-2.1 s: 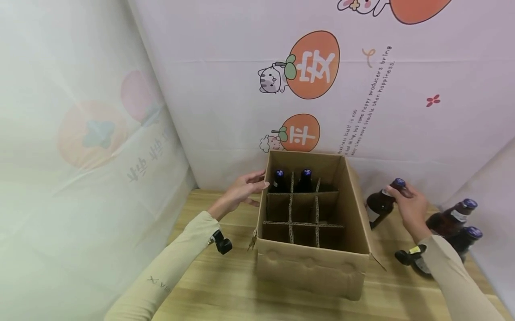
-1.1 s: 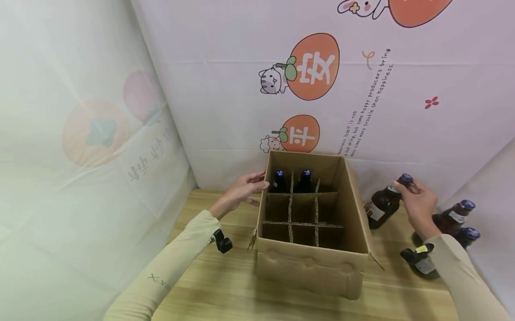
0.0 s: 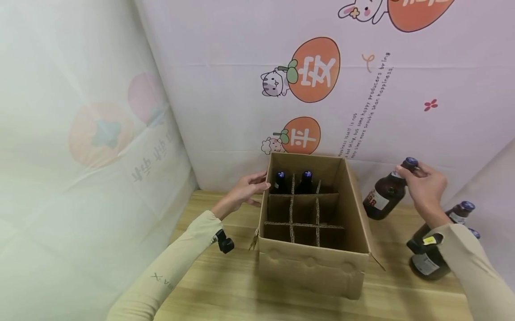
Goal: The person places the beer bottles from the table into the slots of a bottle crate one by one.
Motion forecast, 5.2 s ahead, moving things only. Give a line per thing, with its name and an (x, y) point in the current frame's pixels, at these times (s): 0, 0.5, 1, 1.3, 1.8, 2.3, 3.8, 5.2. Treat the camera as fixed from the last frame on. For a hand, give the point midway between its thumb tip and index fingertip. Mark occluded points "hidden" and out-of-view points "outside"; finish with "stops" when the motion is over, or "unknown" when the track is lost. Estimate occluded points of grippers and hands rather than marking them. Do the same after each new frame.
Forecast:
brown beer bottle with blue cap: (387, 192) (389, 186) (392, 181) (392, 173) (386, 163) (385, 152) (323, 169) (285, 187)
right hand: (409, 164) (410, 156) (415, 150) (416, 142) (410, 129) (407, 118) (330, 134) (286, 154)

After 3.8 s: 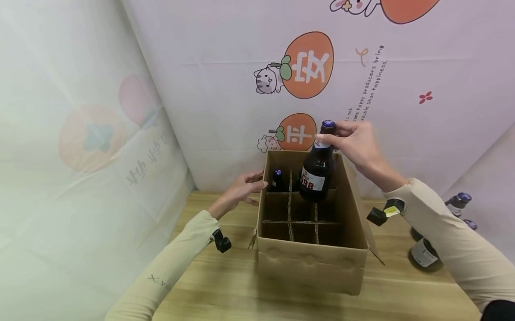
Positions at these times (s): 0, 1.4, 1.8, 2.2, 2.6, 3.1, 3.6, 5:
brown beer bottle with blue cap: (319, 166) (281, 185) (281, 185) (277, 194) (277, 204) stops
right hand: (324, 131) (281, 152) (289, 151) (279, 170) (282, 193) (279, 203) (277, 203) (285, 190)

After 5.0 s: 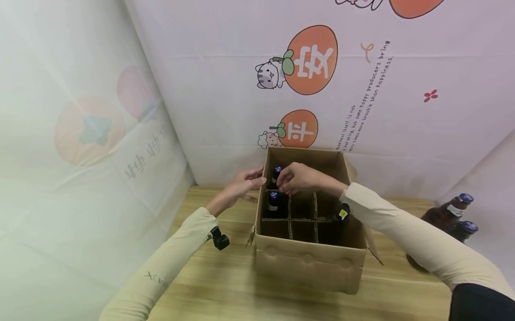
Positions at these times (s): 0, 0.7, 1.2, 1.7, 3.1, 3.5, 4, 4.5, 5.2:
brown beer bottle with blue cap: (444, 215) (444, 215) (444, 215) (444, 215) (444, 215) (444, 215) (434, 216) (423, 218) (395, 209)
right hand: (285, 188) (305, 173) (325, 165) (350, 158) (440, 178) (458, 193) unknown

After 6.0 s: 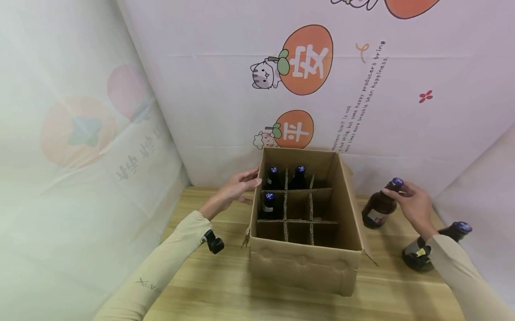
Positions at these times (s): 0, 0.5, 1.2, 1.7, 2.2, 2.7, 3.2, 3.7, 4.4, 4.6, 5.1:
brown beer bottle with blue cap: (381, 206) (380, 206) (379, 205) (379, 204) (378, 197) (379, 192) (380, 182) (383, 172) (386, 164) (384, 158) (377, 145)
right hand: (394, 188) (392, 188) (392, 187) (392, 184) (394, 176) (393, 168) (395, 156) (400, 143) (404, 130) (403, 124) (398, 108)

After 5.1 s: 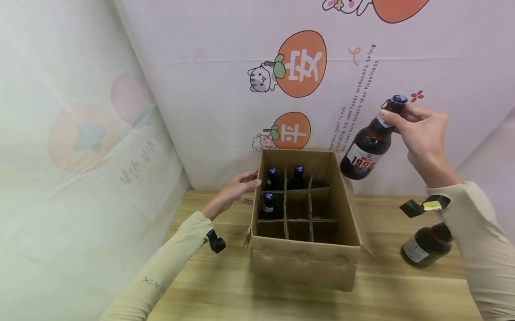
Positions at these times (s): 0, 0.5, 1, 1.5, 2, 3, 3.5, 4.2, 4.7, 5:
brown beer bottle with blue cap: (370, 144) (348, 149) (326, 160) (308, 171) (300, 181) (299, 196) (298, 201) (298, 206) stops
right hand: (389, 108) (363, 111) (333, 124) (310, 139) (301, 154) (302, 181) (301, 187) (300, 199) (300, 197) (302, 191)

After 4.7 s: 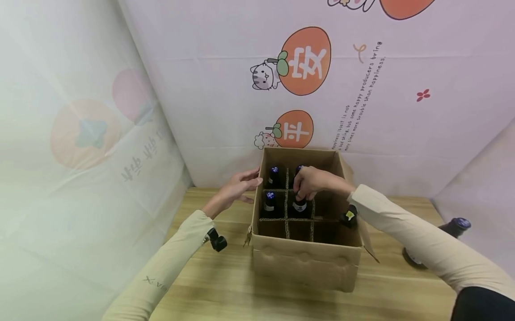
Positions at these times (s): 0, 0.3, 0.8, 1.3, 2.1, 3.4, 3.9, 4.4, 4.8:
brown beer bottle with blue cap: (436, 242) (436, 242) (436, 242) (436, 242) (436, 242) hidden hidden (400, 222) (389, 208)
right hand: (302, 196) (304, 190) (312, 186) (317, 183) (344, 166) unknown

